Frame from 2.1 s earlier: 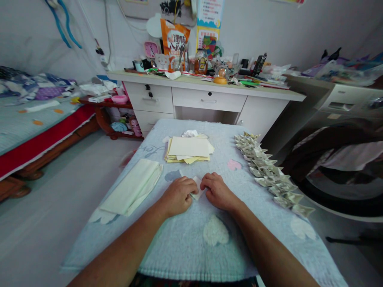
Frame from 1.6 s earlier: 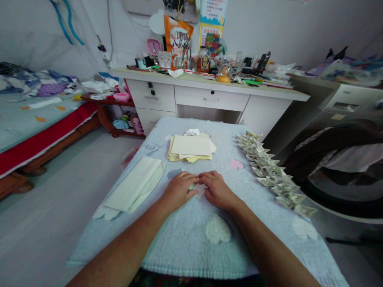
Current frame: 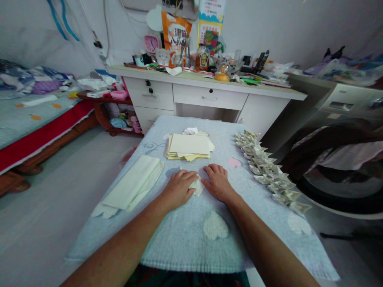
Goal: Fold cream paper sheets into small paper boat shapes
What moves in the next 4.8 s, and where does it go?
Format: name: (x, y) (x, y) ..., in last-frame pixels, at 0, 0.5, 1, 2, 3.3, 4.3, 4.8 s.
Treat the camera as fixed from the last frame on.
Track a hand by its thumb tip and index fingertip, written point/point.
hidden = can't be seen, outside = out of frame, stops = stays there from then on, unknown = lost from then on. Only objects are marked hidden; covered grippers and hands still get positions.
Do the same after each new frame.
small folded cream paper: (197, 186) (197, 186) (197, 185) (196, 191) (199, 184) (212, 178) (199, 184)
left hand: (194, 190)/(201, 179) (189, 185)/(196, 181) (191, 182)/(192, 175) (188, 183)/(193, 184) (198, 182)/(198, 185) (191, 175)/(189, 181) (198, 178)/(195, 182)
right hand: (203, 179)/(203, 169) (203, 180)/(201, 165) (202, 180)/(202, 164) (204, 199)/(197, 189) (202, 181)/(203, 183) (216, 169)/(218, 172) (203, 178)/(204, 181)

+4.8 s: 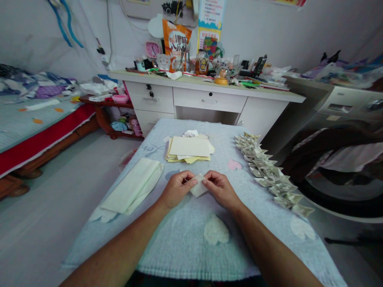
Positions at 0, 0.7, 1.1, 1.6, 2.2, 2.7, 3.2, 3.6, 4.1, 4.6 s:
small folded cream paper: (199, 187) (194, 189) (188, 181) (196, 181) (192, 178) (197, 177) (198, 182) (198, 185) (199, 190) (198, 189)
left hand: (198, 181)/(195, 185) (195, 177)/(194, 183) (185, 169)/(184, 174) (195, 174)/(194, 175) (189, 172)/(186, 178) (194, 178)/(191, 182) (188, 185)/(194, 185) (188, 189)/(195, 188) (194, 197)/(197, 192) (193, 191)/(199, 184)
right hand: (203, 181)/(204, 184) (199, 182)/(202, 188) (203, 180)/(207, 186) (196, 186)/(196, 185) (195, 187)/(199, 191) (201, 183)/(203, 171) (210, 185)/(205, 182) (207, 191)/(203, 186) (205, 197)/(201, 190) (205, 190)/(199, 192)

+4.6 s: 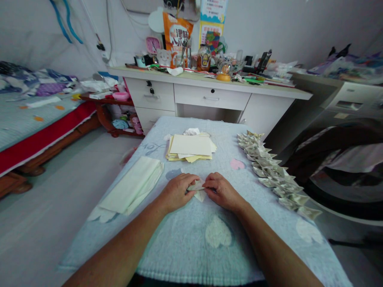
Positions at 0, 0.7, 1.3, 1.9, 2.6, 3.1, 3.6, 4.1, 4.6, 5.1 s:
left hand: (194, 191)/(201, 184) (192, 191)/(190, 193) (191, 187)/(190, 190) (191, 189)/(189, 191) (190, 185)/(189, 190) (190, 187)/(188, 191) (186, 183)/(186, 186) (196, 188)/(200, 189) stops
right hand: (207, 190)/(201, 192) (206, 188)/(205, 189) (205, 184)/(205, 186) (200, 189)/(201, 190) (203, 183)/(205, 187) (202, 183)/(206, 186) (202, 183)/(206, 187) (206, 183)/(207, 186) (207, 183)/(210, 187) (208, 182)/(209, 178)

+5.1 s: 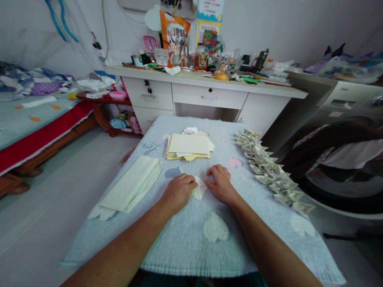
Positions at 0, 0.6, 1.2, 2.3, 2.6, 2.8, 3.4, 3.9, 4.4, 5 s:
left hand: (195, 188)/(198, 188) (195, 188)/(198, 188) (186, 177)/(187, 181) (188, 186)/(187, 189) (188, 186)/(186, 189) (185, 186)/(184, 189) (189, 189)/(186, 186) (187, 187)/(186, 187) stops
right hand: (206, 180)/(207, 176) (210, 177)/(207, 174) (198, 184)/(198, 186) (195, 185)/(198, 185) stops

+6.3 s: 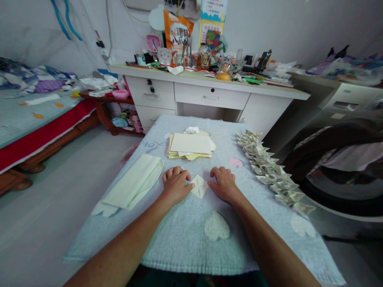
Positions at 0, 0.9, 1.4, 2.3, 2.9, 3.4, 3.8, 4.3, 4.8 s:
small folded cream paper: (199, 187) (200, 182) (200, 182) (206, 178) (200, 187) (198, 184) stops
left hand: (192, 185)/(189, 181) (197, 178)/(196, 180) (196, 175)/(194, 176) (196, 178)/(196, 170) (191, 190)/(197, 188) (192, 192)/(194, 193) (193, 188)/(192, 192) (191, 185)/(189, 190) (191, 185)/(188, 190)
right hand: (210, 181)/(211, 177) (196, 185)/(198, 183) (200, 182)/(203, 178) (206, 180)/(205, 181) (208, 188)/(202, 186) (208, 189)/(202, 189) (204, 184)/(205, 185) stops

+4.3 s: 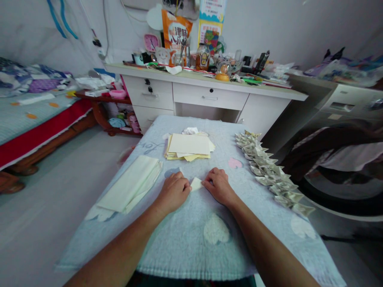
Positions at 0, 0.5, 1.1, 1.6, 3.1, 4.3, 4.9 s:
left hand: (189, 187)/(188, 192) (189, 187)/(187, 192) (195, 186)/(198, 189) (194, 187)/(200, 187) (188, 192)/(187, 187) (193, 189)/(198, 181) (194, 189)/(197, 180)
right hand: (203, 182)/(205, 184) (203, 183)/(205, 185) (205, 181)/(206, 184) (206, 182)/(208, 184) (197, 185)/(200, 168) (208, 182)/(211, 162) (196, 185)/(205, 162)

